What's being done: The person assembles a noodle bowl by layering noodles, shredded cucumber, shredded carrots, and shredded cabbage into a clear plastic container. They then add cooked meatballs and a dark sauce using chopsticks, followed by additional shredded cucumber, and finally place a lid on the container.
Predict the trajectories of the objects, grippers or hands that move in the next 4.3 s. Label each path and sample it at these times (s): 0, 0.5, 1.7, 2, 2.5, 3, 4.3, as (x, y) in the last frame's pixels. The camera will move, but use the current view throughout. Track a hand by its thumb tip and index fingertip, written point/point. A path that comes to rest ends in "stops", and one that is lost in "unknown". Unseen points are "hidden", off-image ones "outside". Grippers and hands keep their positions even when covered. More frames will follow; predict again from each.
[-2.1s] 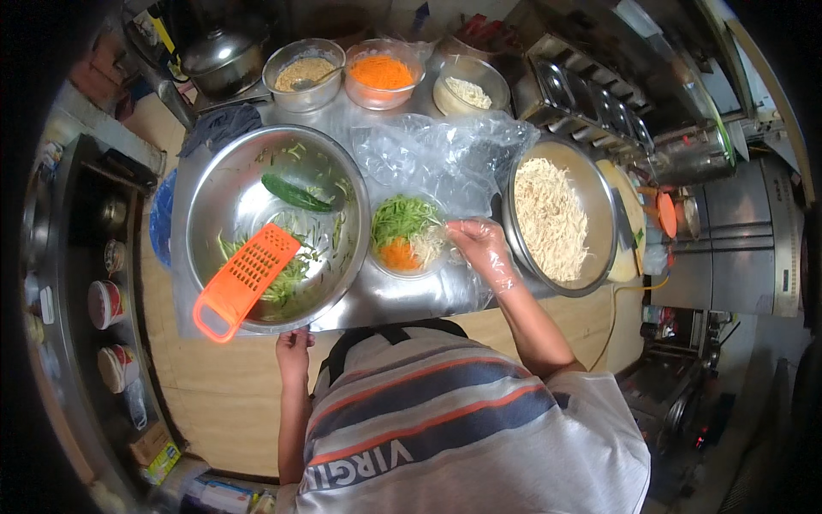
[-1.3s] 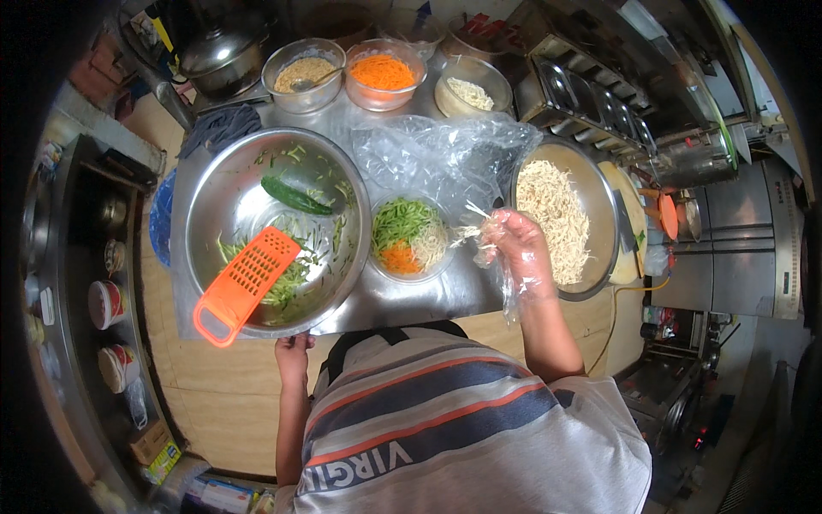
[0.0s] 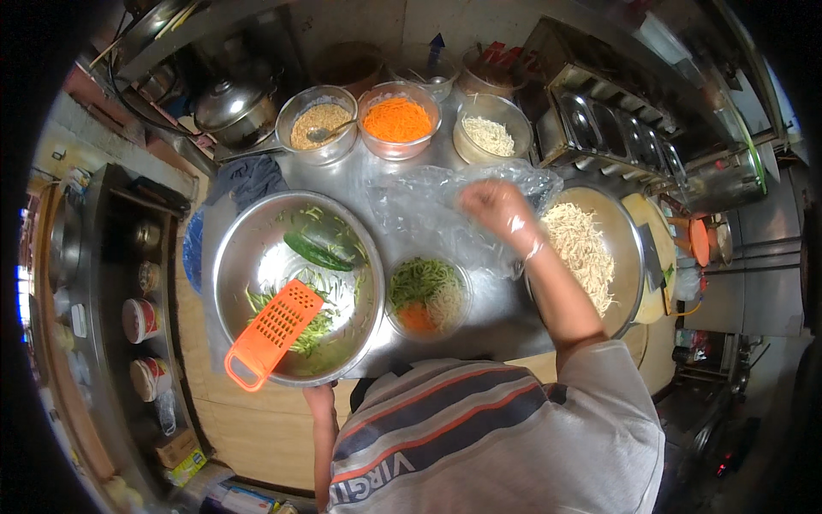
clear plastic bowl of shredded vegetables: (428, 298) (428, 298) (424, 299) (410, 353) (323, 460) outside outside
left hand: (325, 371)/(326, 366) (326, 367)/(327, 365) (409, 331)/(413, 330) (390, 374)/(397, 374) (341, 462)/(348, 462) outside outside
right hand: (464, 202)/(465, 198) (467, 293)/(458, 283) (471, 294)/(469, 284) (453, 302)/(451, 293) (315, 417)/(314, 415) (245, 512)/(241, 510) outside

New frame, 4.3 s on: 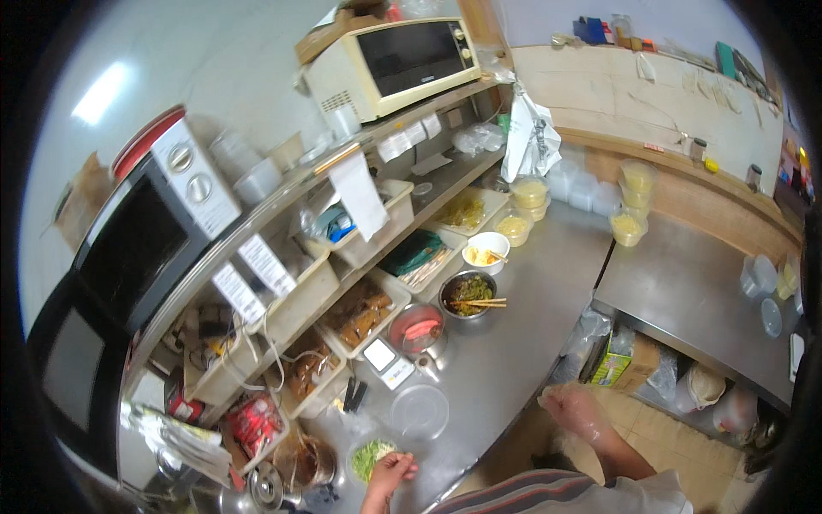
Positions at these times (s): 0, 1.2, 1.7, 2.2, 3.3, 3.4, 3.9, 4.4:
clear plastic container of yellow noodles: hidden hidden hidden hidden (394, 78) (394, 78) (391, 80) (483, 153)
clear round plastic lid: hidden hidden hidden hidden (391, 69) (391, 69) (386, 71) (462, 148)
cream-framed microwave door: (408, 58) (408, 58) (408, 58) (407, 63) (381, 63) (381, 63) (338, 92) (450, 89)
left hand: (406, 455)/(409, 459) (462, 387)/(461, 390) (444, 395)/(427, 392) (423, 285)/(413, 277) (459, 158)/(438, 140) (458, 162)/(440, 144) (455, 199)/(432, 191) (463, 148)/(452, 153)
right hand: (545, 403)/(551, 402) (515, 298)/(512, 307) (490, 115)/(492, 96) (470, 102)/(470, 79) (408, 80)/(403, 64) (402, 79)/(396, 64) (403, 70)/(399, 71) (508, 130)/(499, 125)

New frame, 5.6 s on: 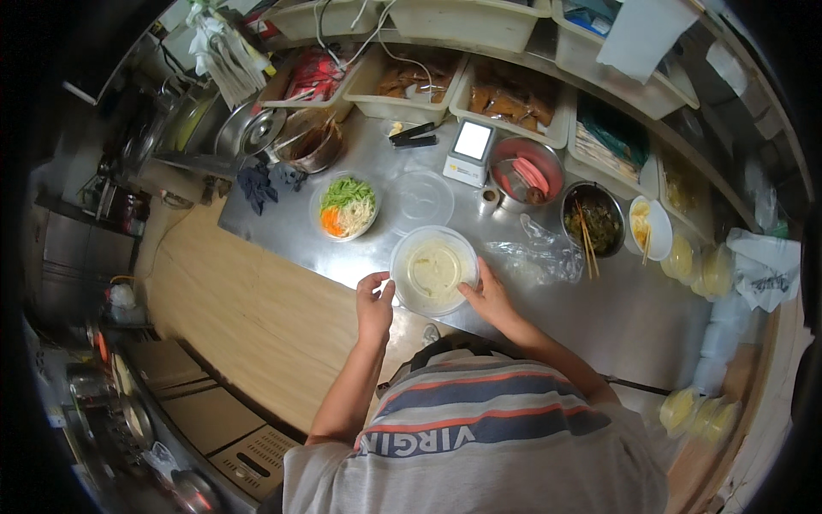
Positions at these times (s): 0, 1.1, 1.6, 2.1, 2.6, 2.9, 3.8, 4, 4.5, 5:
clear plastic container of yellow noodles: (433, 272) (427, 273) (427, 290) (350, 353) (218, 419) (190, 438) (174, 460) stops
clear round plastic lid: (433, 269) (579, 307) (599, 290) hidden hidden hidden hidden hidden hidden hidden
left hand: (393, 285)/(388, 278) (392, 301)/(394, 305) (400, 325)/(397, 329) (344, 382)/(345, 391) (234, 441)/(235, 442) (204, 454)/(205, 453) (180, 453)/(184, 450) (146, 423)/(148, 426) (134, 420)/(131, 420) (143, 440)/(140, 441)
right hand: (460, 286)/(477, 258) (609, 316)/(608, 316) (554, 274)/(555, 267) (447, 286)/(447, 285) (255, 339)/(257, 337) (200, 347)/(202, 344) (138, 397)/(138, 396) (143, 414)/(143, 415) (135, 418)/(139, 424) (140, 447)/(149, 456)

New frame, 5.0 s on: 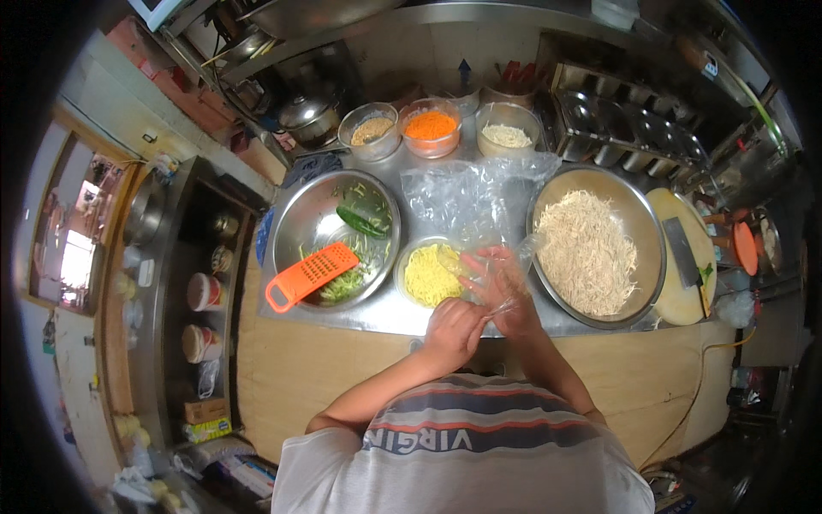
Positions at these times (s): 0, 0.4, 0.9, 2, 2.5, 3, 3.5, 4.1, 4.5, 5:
orange plastic grater: (312, 275) (312, 275) (314, 286) (244, 293) (277, 275) (292, 264) (294, 263) (295, 263) (292, 263) (283, 265)
handful of shredded cucumber: hidden hidden hidden (343, 278) (381, 237) (426, 265) (431, 252) (443, 251) (430, 260) (430, 260)
left hand: (486, 319)/(494, 313) (414, 315)/(418, 306) (277, 292)/(281, 297) (222, 331)/(229, 332) (249, 304)/(256, 306) (259, 288)/(267, 291) (260, 289)/(268, 292) (261, 289)/(268, 292) (258, 291)/(266, 294) (251, 295)/(260, 299)
right hand: (505, 270)/(487, 245) (448, 208)/(415, 190) (350, 223)/(351, 228) (363, 272)/(349, 262) (405, 249)/(386, 228) (448, 273)/(434, 252) (431, 277)/(422, 266) (433, 275)/(420, 265) (455, 271)/(450, 257) (455, 268)/(448, 264)

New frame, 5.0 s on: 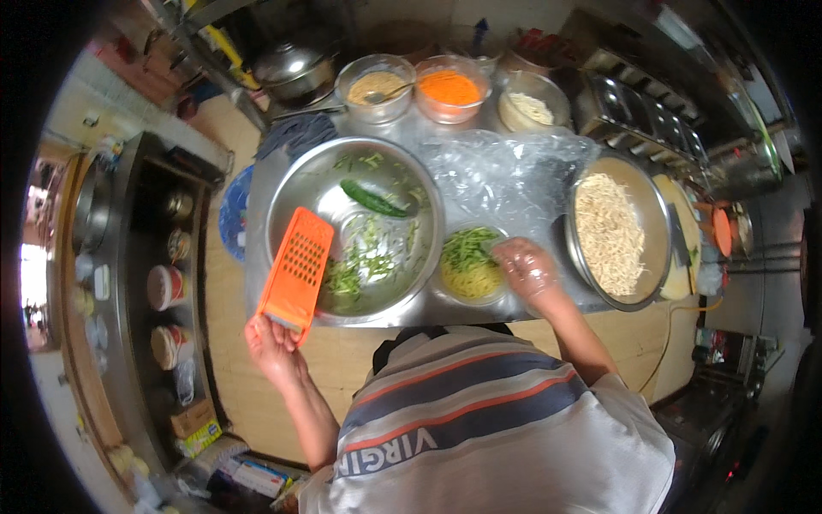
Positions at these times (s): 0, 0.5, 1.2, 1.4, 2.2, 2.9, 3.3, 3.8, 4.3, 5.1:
orange plastic grater: (297, 274) (304, 273) (322, 261) stops
pinch of shredded carrot: hidden hidden hidden hidden (452, 86) (466, 73) (499, 172) (468, 276) stops
left hand: (254, 317)/(266, 320) (269, 305)/(275, 306) (287, 368)/(286, 372) (297, 384)/(296, 386) (299, 363)/(299, 364) (299, 348)/(301, 349) (299, 330)/(304, 330) (298, 322)/(301, 323) (298, 328)/(301, 329) (297, 337)/(298, 339)
right hand: (503, 258)/(494, 253) (535, 177)/(533, 169) (432, 92)/(434, 88) (438, 90)/(440, 90) (449, 86)/(460, 84) (463, 72)/(466, 74) (499, 170)/(496, 171) (480, 278)/(478, 257) (497, 280)/(483, 268) (555, 108)/(559, 106)

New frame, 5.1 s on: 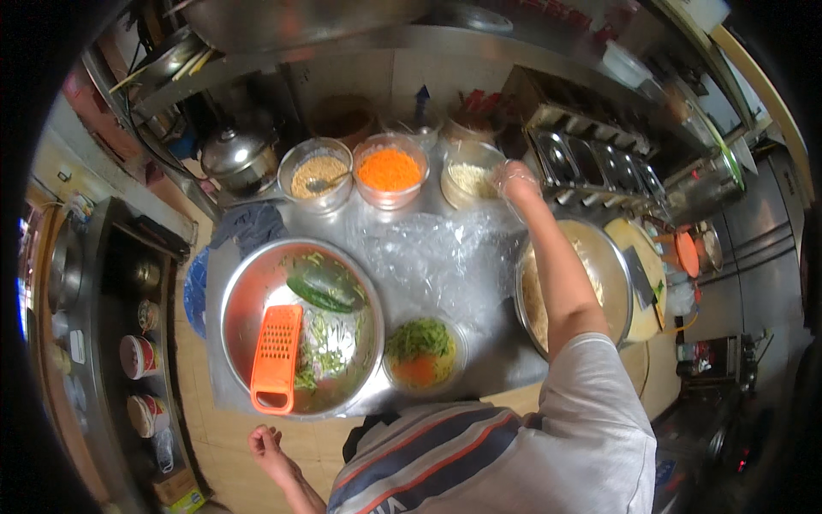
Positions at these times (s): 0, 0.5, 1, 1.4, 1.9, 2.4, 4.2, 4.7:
pinch of shredded white cabbage: hidden hidden (490, 179) (502, 166) (470, 329) (445, 364) stops
left hand: (262, 426)/(263, 428) (270, 437)/(273, 438) (266, 430)/(268, 431) (267, 425)/(270, 425) (260, 417)/(263, 416) (256, 413)/(259, 413) (298, 445)/(295, 447) (292, 441)/(293, 445)
right hand: (498, 179)/(503, 176) (490, 179)/(489, 176) (492, 171)/(500, 169) (501, 160)/(507, 159) (479, 324)/(476, 316) (465, 364)/(460, 357) (479, 181)/(485, 168) (488, 163)/(493, 160)

